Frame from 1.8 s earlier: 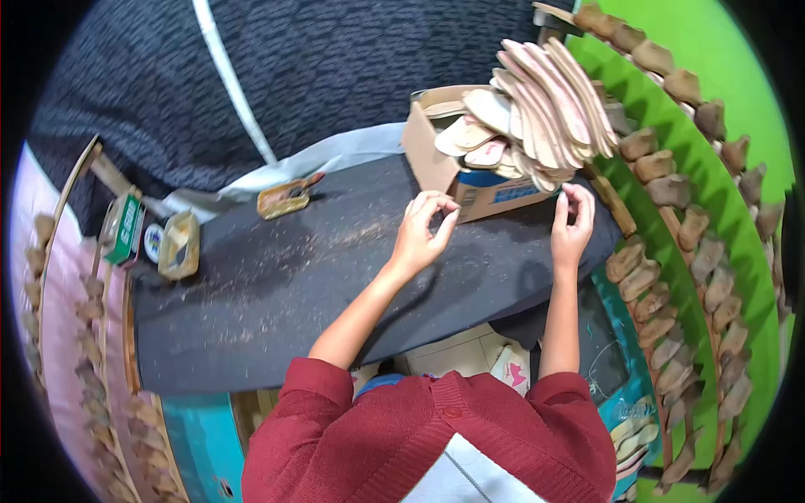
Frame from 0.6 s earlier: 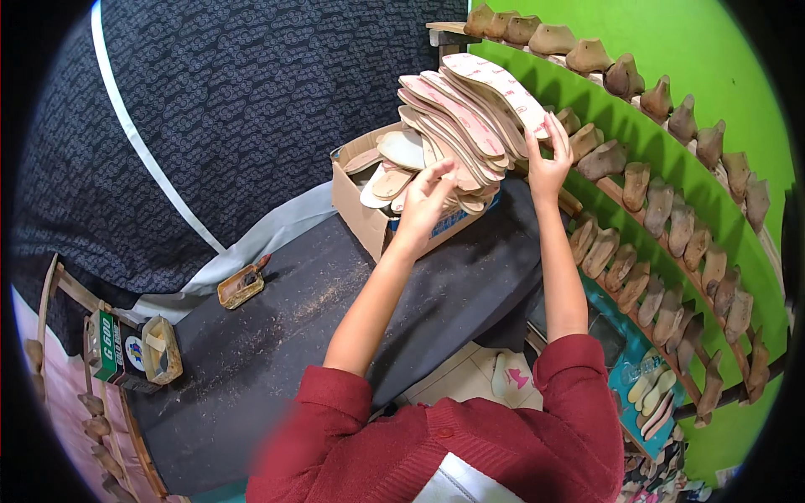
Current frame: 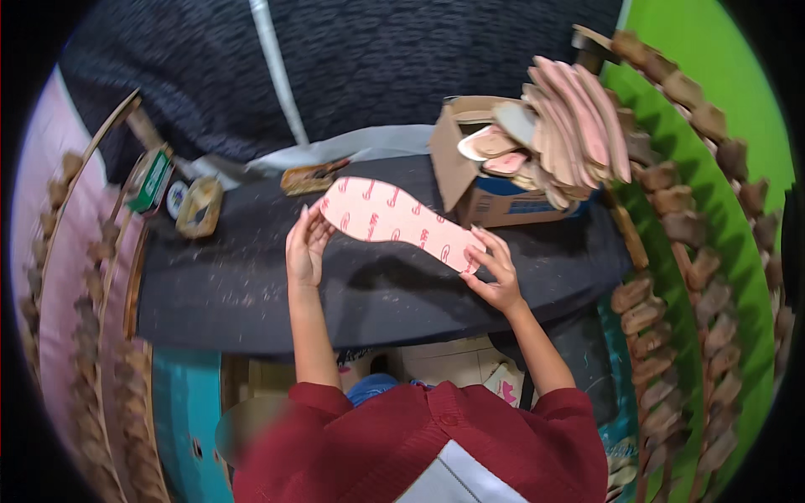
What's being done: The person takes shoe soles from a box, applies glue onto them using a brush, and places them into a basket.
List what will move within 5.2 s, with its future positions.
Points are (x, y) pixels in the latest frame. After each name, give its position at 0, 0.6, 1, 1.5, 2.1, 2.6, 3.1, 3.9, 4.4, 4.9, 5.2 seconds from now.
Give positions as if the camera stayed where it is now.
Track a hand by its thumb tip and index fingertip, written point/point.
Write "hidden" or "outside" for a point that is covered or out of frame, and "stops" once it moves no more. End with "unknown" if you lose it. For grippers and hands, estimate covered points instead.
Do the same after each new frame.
pale pink insole with red print: (402, 220) (313, 285) (309, 289) (302, 264) stops
glue brush with orange handle: (323, 171) (323, 171) (323, 171) (323, 171) (334, 172) (321, 169) (331, 165) (332, 187) (299, 250) (294, 247) (292, 245)
left hand: (301, 210)/(323, 201) (263, 314)/(233, 294) (284, 323)/(263, 280) (270, 284)/(262, 243) (260, 267)/(254, 251) (253, 257)/(248, 254) (249, 276)/(250, 269) (252, 273)/(255, 268) (263, 261)/(254, 254) (260, 269)/(249, 263) (263, 269)/(251, 263)
right hand: (466, 276)/(469, 248) (370, 281)/(359, 257) (358, 291)/(348, 272) (346, 272)/(338, 256) (352, 167)/(365, 164) (331, 163)/(333, 157) (343, 167)/(344, 158) (361, 179)/(358, 177) (321, 238)/(319, 236) (311, 241)/(313, 234) (304, 238)/(309, 233)

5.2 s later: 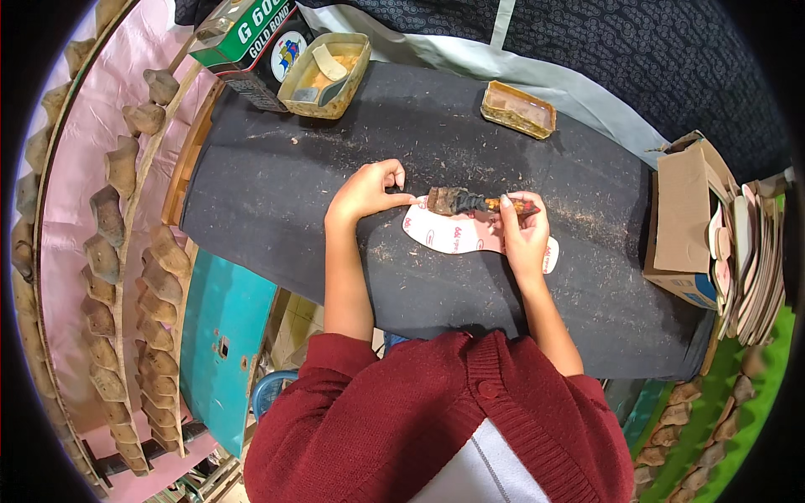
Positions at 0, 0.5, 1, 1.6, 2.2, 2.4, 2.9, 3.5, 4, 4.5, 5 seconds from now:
glue brush with orange handle: (482, 202) (512, 214) (512, 207) (536, 214) (494, 203) (534, 220) (472, 210) (540, 232) (462, 208) (528, 230) (502, 224)
right hand: (503, 202)/(510, 196) (540, 209)/(543, 207) (537, 197)/(541, 193) (560, 205)/(563, 204) (518, 192)/(523, 190) (561, 213)/(565, 210) (494, 201)/(499, 195) (566, 222)/(571, 220) (473, 193)/(485, 186) (543, 212)/(551, 209) (513, 211)/(521, 206)

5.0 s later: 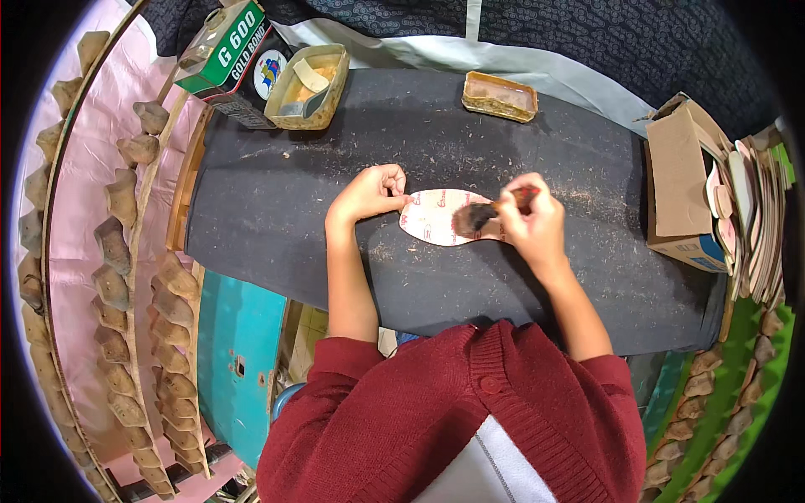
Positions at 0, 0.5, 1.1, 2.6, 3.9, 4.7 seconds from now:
pale pink insole with red print: (468, 216) (468, 216) (468, 216) (492, 221) (501, 211) (523, 205)
glue brush with orange handle: (494, 209) (569, 108) (547, 90) (573, 112) (601, 187) (587, 197)
left hand: (409, 201)/(397, 195) (409, 196)/(394, 189) (410, 184)/(412, 187) (415, 195)/(428, 187) (428, 182)/(429, 172) (449, 182)/(451, 173)
right hand: (505, 195)/(512, 189) (596, 99)/(595, 103) (559, 78)/(563, 80) (589, 115)/(596, 110) (629, 201)/(621, 199) (620, 207)/(614, 203)

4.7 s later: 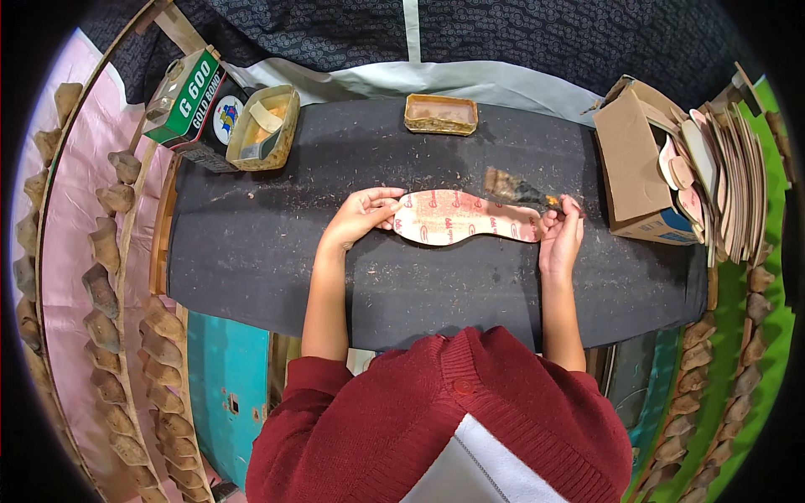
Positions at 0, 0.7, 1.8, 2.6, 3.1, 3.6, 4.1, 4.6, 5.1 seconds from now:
pale pink insole with red print: (468, 215) (473, 213) (475, 231) (474, 236) stops
glue brush with orange handle: (536, 196) (475, 226) (479, 252) (497, 249) (496, 258) (474, 265) (500, 256) (522, 255) (502, 247)
left hand: (398, 203)/(400, 195) (407, 217)/(412, 207) (409, 239)/(415, 237) (409, 242)/(419, 242) (405, 255)/(421, 244) (405, 264)/(420, 251) (407, 259)/(414, 252) stops
right hand: (571, 200)/(565, 197) (504, 219)/(507, 216) (504, 246)/(511, 239) (521, 241)/(528, 235) (519, 253)/(525, 246) (493, 259)/(499, 252) (520, 253)/(526, 247) (540, 247)/(545, 244) (523, 236)/(526, 233)

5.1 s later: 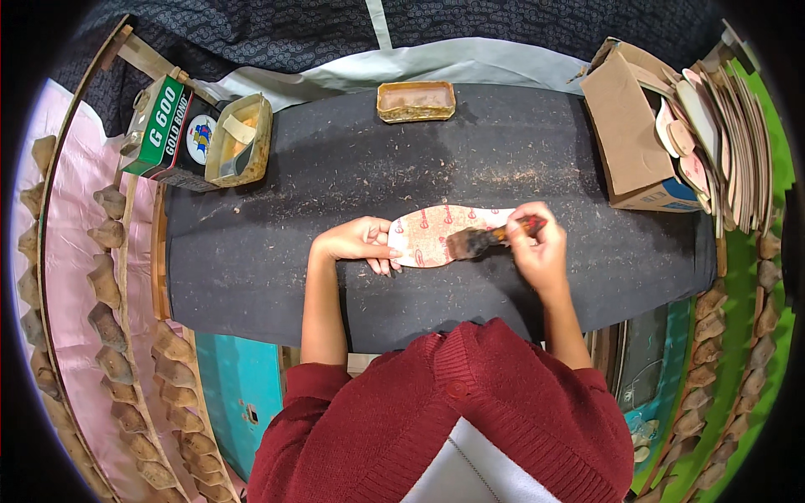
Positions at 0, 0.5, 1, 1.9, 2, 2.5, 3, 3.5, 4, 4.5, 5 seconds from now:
glue brush with orange handle: (493, 236) (515, 226) (522, 228) (449, 88) (447, 89) (428, 75) (423, 75) (464, 89) (496, 105) (534, 207) (536, 206)
right hand: (515, 223)/(517, 219) (535, 211)/(539, 208) (537, 215)/(543, 212) (461, 81)/(466, 74) (459, 82)/(464, 75) (425, 63)/(429, 58) (418, 63)/(422, 57) (478, 92)/(482, 78) (517, 105)/(521, 98) (564, 192)/(563, 191) (564, 190)/(565, 190)

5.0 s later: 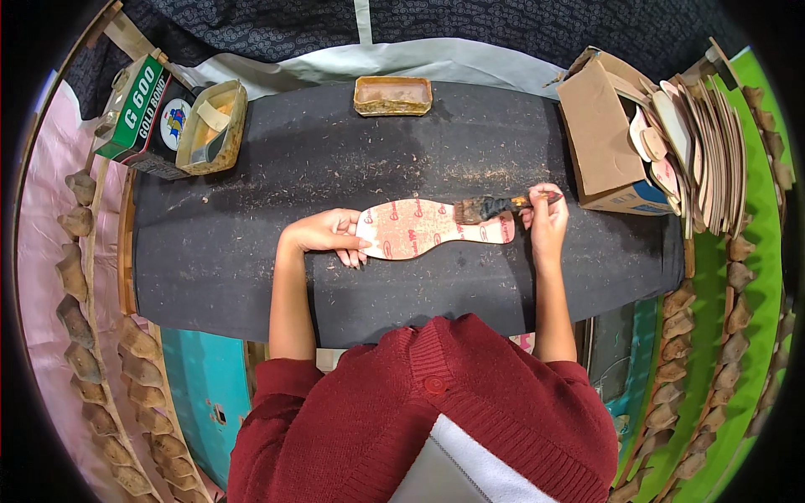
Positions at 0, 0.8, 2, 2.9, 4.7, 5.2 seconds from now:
glue brush with orange handle: (507, 204) (523, 205) (530, 209) (513, 220) (547, 220) (543, 229)
right hand: (535, 189)/(536, 190) (545, 185)/(546, 185) (548, 195)/(550, 194) (523, 205)/(527, 204) (568, 208)/(570, 207) (566, 217)/(569, 216)

